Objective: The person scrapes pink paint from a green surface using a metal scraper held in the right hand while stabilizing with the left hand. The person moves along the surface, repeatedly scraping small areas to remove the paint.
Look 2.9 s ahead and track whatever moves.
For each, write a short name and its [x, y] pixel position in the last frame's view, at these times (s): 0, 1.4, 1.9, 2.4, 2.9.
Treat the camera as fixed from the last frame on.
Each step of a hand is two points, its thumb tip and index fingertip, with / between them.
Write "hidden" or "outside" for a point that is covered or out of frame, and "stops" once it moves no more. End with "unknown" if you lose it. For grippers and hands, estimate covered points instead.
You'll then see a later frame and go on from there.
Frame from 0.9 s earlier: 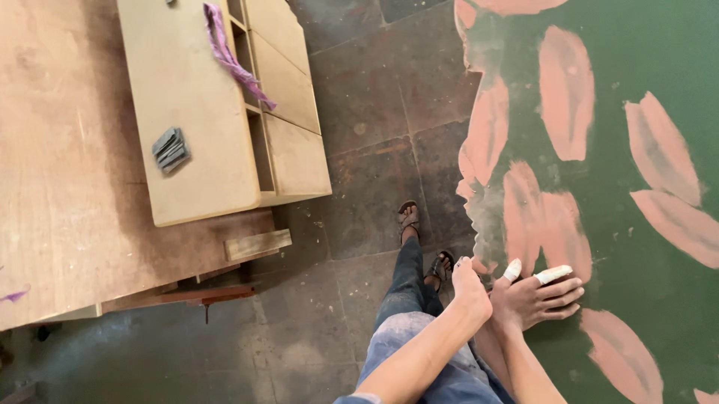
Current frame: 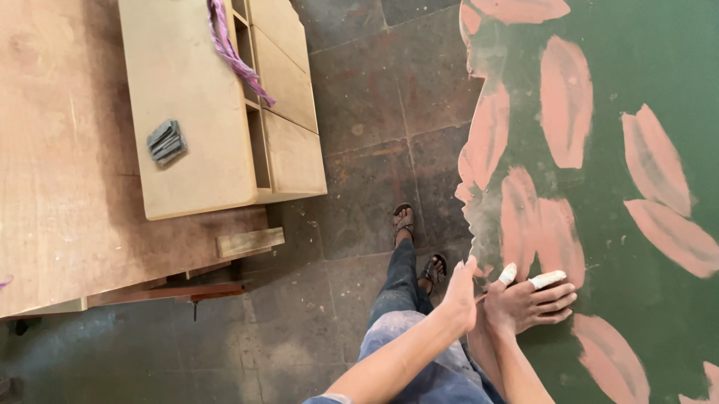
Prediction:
small piece of sandpaper: [474, 281] [484, 267] [478, 260] [464, 259] [465, 261]
left hand: [472, 252]/[481, 260] [488, 245]/[485, 267] [478, 240]/[491, 264] [466, 237]/[485, 275] [466, 242]/[478, 281]

